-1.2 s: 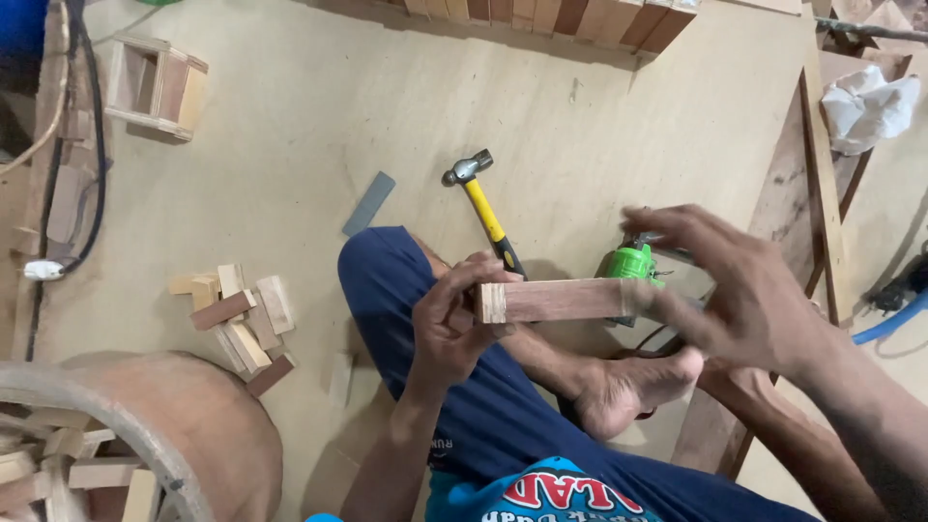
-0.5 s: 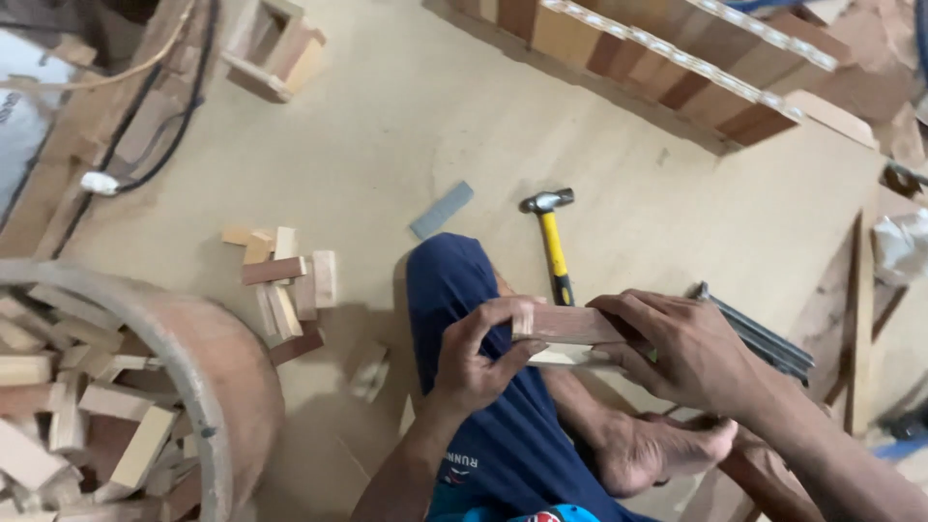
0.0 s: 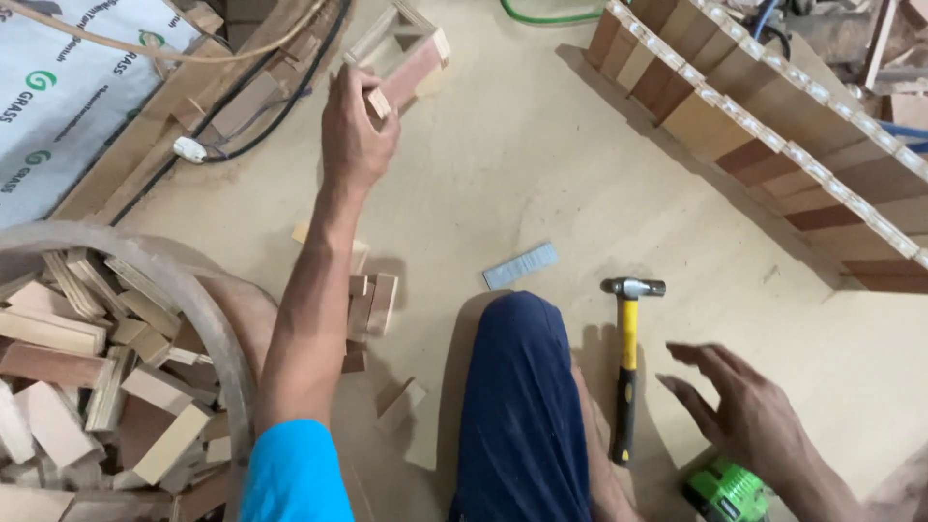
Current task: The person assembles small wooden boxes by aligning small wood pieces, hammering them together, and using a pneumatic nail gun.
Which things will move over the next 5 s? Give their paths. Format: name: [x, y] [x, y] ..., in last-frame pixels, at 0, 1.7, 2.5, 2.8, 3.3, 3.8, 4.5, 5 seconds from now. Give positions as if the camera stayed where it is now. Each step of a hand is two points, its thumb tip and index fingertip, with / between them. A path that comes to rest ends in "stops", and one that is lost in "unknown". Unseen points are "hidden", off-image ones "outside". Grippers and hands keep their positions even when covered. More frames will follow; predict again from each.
U-shaped wooden frame piece: [892, 270] [903, 270] [833, 400] [810, 387] [833, 399] [794, 364] [821, 396] [821, 396]
small plywood slat with reddish face: hidden [605, 410] [649, 487] [673, 484] [668, 471] [697, 448] [706, 414] [684, 389]
left hand: [387, 111]/[374, 88] outside [662, 476]/[665, 458] [691, 477]/[687, 457] [675, 446]/[709, 448] [737, 474]/[689, 447] [688, 370]/[715, 387] [675, 358]/[687, 360]
right hand: [668, 387]/[670, 351] [872, 288]/[888, 279] [808, 419]/[808, 408] [784, 435]/[836, 394] [769, 405]/[817, 397] [769, 386]/[793, 377] [745, 465]/[735, 451] [784, 440]/[755, 436]

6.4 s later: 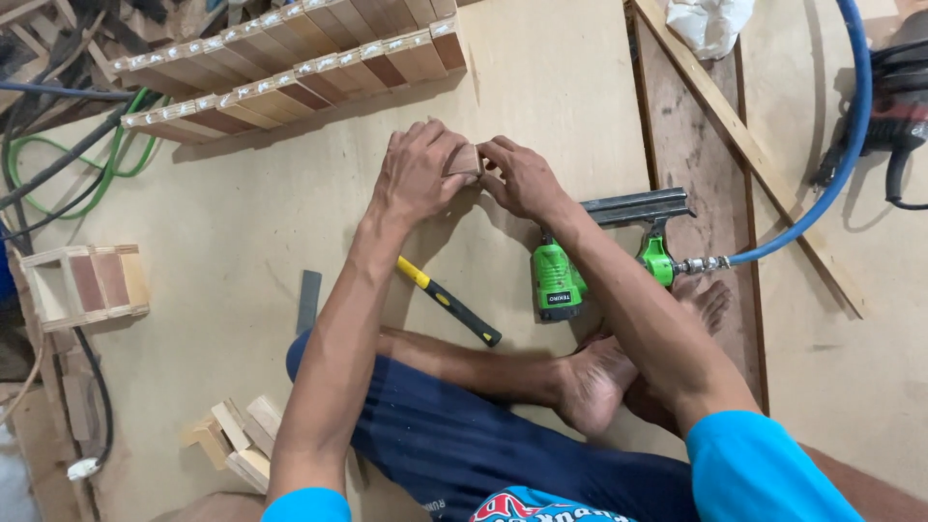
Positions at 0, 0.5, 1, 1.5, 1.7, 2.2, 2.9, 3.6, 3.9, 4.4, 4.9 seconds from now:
green pneumatic nail gun: [587, 261] [587, 261] [587, 261] [587, 261] [587, 261] [587, 261] [570, 155] [519, 132] stops
left hand: [464, 179]/[464, 147] [469, 183]/[468, 140] [466, 170]/[465, 144] [465, 171]/[465, 145] [464, 170]/[466, 143] [465, 165]/[466, 150] [456, 162]/[467, 167] [472, 154]/[470, 158] [475, 156]/[466, 153] [465, 148]/[467, 166] [472, 147]/[468, 159]
right hand: [479, 178]/[475, 158] [480, 180]/[476, 158] [477, 176]/[477, 160] [477, 176]/[477, 157] [476, 175]/[477, 155] [571, 272]/[563, 219] [581, 191]/[605, 185] [494, 151]/[518, 150] [495, 153]/[514, 151] [486, 147]/[508, 139] [494, 142]/[519, 139]

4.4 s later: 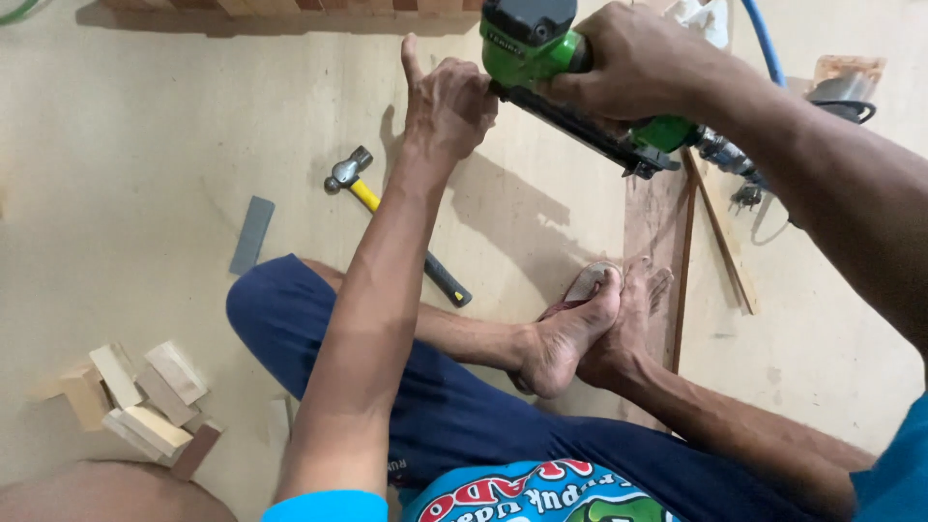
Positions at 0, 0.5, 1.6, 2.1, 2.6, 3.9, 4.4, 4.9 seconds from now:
U-shaped wooden frame piece: hidden hidden [454, 116] [490, 149] [493, 222] [474, 114] [469, 116] [481, 115]
small plywood slat with reddish face: hidden hidden [452, 102] [459, 111] [460, 169] hidden hidden hidden
green pneumatic nail gun: [573, 75] [574, 77] [571, 234] [580, 243] stops
left hand: [480, 100]/[481, 118] [488, 100]/[483, 111] [509, 152]/[454, 143] [491, 146]/[485, 162] [399, 183]/[423, 249] [481, 138]/[498, 95] [476, 137]/[488, 103] [494, 135]/[489, 99]
right hand: [545, 89]/[562, 89] [551, 88]/[571, 92] [573, 275]/[566, 200] [565, 167]/[555, 135] [497, 190]/[474, 191] [482, 138]/[479, 107] [481, 138]/[478, 104] [522, 154]/[548, 94]

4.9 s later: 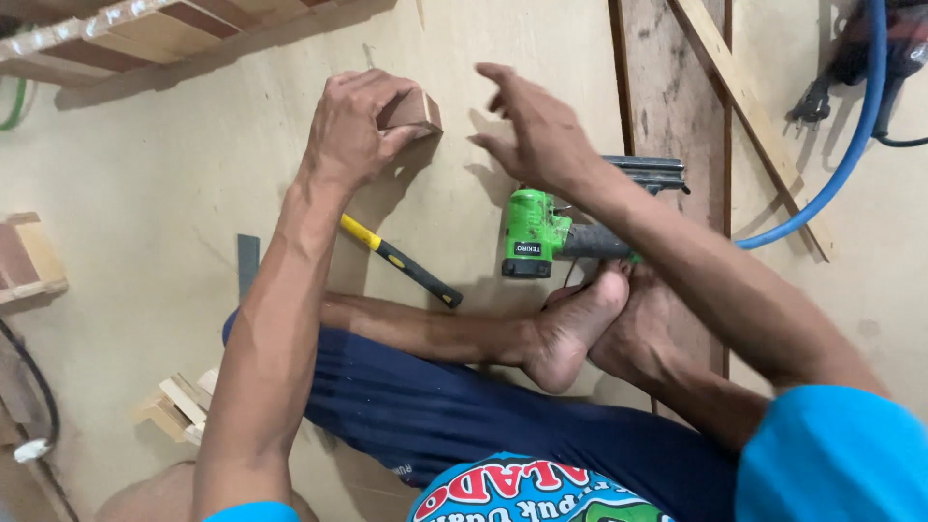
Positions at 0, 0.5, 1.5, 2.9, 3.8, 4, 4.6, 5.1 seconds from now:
U-shaped wooden frame piece: [410, 113] [410, 106] hidden [417, 101] [353, 106] [373, 107] [370, 109] [380, 108]
green pneumatic nail gun: [568, 225] [566, 220] [602, 83] [460, 87] [526, 197] stops
yellow and black hammer: [374, 242] [374, 242] [374, 242] [374, 242] [374, 242] [375, 239] [462, 209] [376, 178]
left hand: [433, 131]/[416, 92] [413, 122]/[418, 99] [450, 98]/[433, 117] [417, 93]/[410, 111] [344, 145]/[318, 129] [368, 148]/[335, 129] [361, 149]/[331, 126] [367, 145]/[340, 127]
right hand: [471, 143]/[480, 68] [569, 267]/[556, 172] [551, 308]/[629, 229] [439, 92]/[475, 104] [439, 289]/[440, 260] [399, 269]/[401, 249] [489, 265]/[513, 250] [415, 215]/[421, 197]

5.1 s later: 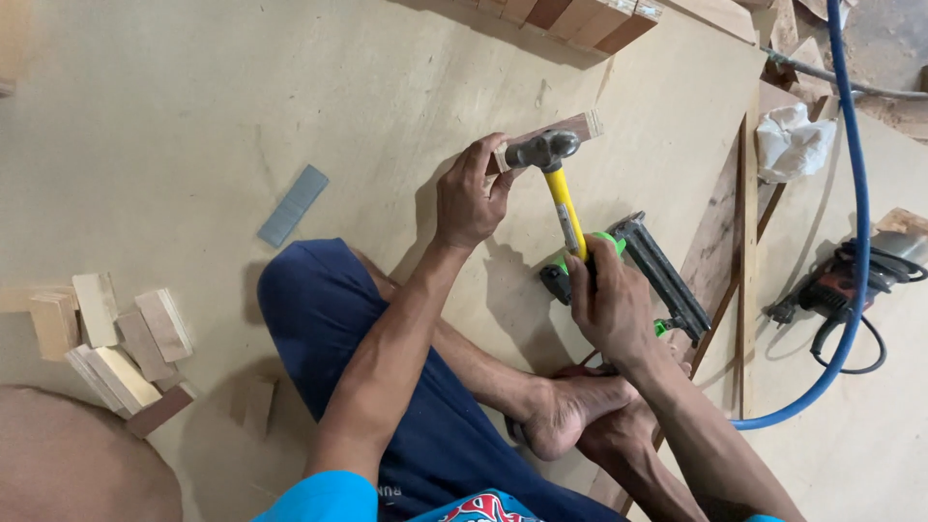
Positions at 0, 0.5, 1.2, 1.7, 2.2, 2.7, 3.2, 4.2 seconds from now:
U-shaped wooden frame piece: [545, 144] [550, 142] [520, 179] [526, 177] [527, 182] [258, 150] outside outside
small plywood slat with reddish face: hidden hidden [520, 212] [520, 210] [526, 220] [253, 210] hidden hidden
yellow and black hammer: [566, 215] [562, 207] [592, 224] [535, 190] [642, 215] [533, 252] [541, 241] [512, 261]
left hand: [521, 167]/[508, 138] [520, 167]/[507, 139] [479, 170]/[432, 139] [489, 189]/[478, 170] [506, 152]/[483, 130] [212, 102]/[205, 125] outside outside
right hand: [571, 261]/[577, 247] [564, 243]/[574, 230] [584, 261]/[594, 254] [530, 220]/[540, 214] [633, 226]/[622, 244] [532, 252]/[520, 261] [547, 259]/[538, 268] [510, 304]/[520, 255]

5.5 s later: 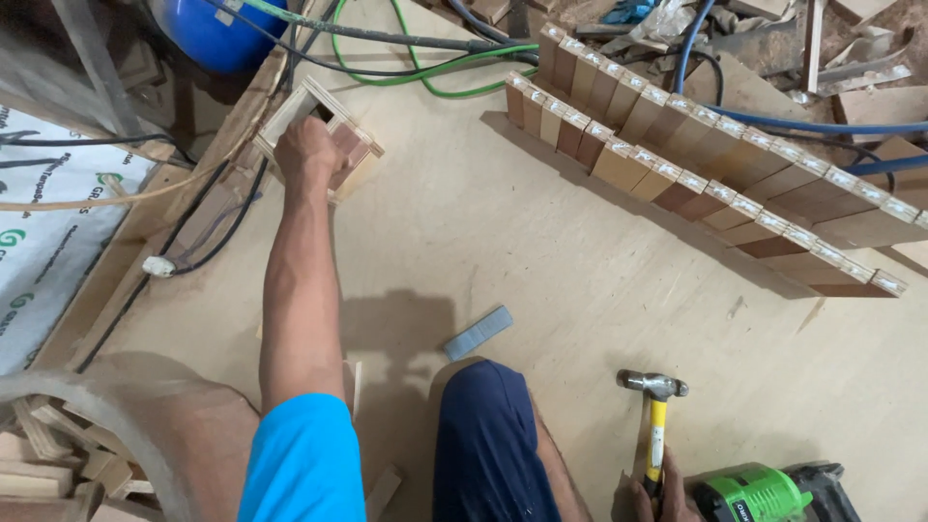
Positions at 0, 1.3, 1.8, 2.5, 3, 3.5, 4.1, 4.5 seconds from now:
yellow and black hammer: [655, 442] [632, 464] stops
small pale plywood slat: hidden [355, 370] [499, 489] [630, 516] outside [751, 371] [757, 380] [760, 384]
U-shaped wooden frame piece: [870, 273] [870, 273] [886, 277] [783, 406] [762, 399] [767, 400] [770, 409] [775, 412]
left hand: [347, 164]/[325, 155] [367, 377]/[350, 359] [473, 482]/[476, 411] [609, 482]/[633, 437] outside/[701, 496] [735, 384]/[763, 358] [748, 399]/[769, 371] [744, 402]/[773, 376]
right hand: [635, 480]/[662, 445] [789, 377]/[821, 356] [845, 294]/[859, 283] [727, 424]/[749, 398] [750, 409]/[774, 374] [733, 390]/[758, 358] stops

